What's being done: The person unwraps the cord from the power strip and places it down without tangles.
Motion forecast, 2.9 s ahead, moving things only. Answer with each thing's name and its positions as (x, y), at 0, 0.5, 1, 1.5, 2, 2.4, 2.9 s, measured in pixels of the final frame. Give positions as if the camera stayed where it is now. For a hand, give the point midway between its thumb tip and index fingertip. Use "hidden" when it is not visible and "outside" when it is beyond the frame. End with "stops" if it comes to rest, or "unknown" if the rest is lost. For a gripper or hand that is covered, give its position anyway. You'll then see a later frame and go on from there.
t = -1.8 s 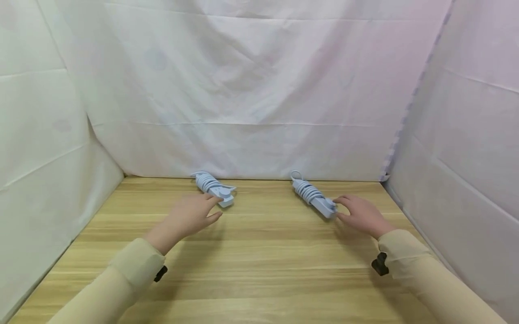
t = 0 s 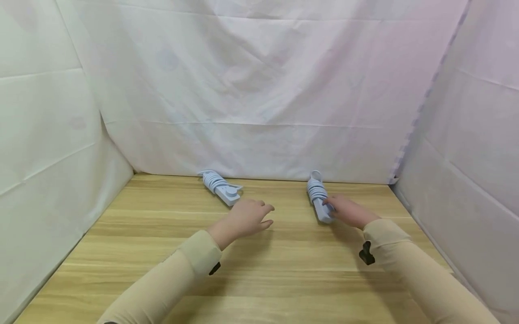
pale blue power strip with cord: (319, 199) (314, 202) (305, 206) (297, 203) (288, 198) (280, 197) (272, 196)
left hand: (273, 218) (274, 220) (277, 218) (281, 217) (283, 212) (278, 208) (270, 196)
right hand: (329, 211) (319, 212) (308, 214) (299, 212) (288, 208) (277, 208) (267, 208)

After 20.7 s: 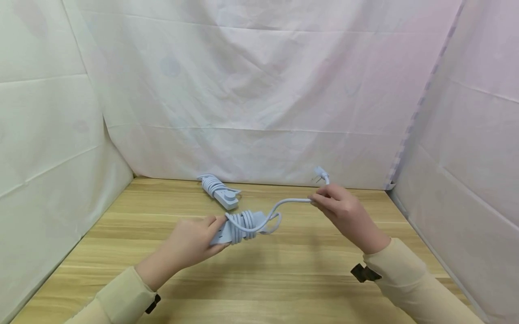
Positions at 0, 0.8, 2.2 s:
pale blue power strip with cord: (238, 228) (241, 239) (238, 206)
left hand: (226, 233) (230, 242) (227, 215)
right hand: (312, 203) (316, 202) (305, 216)

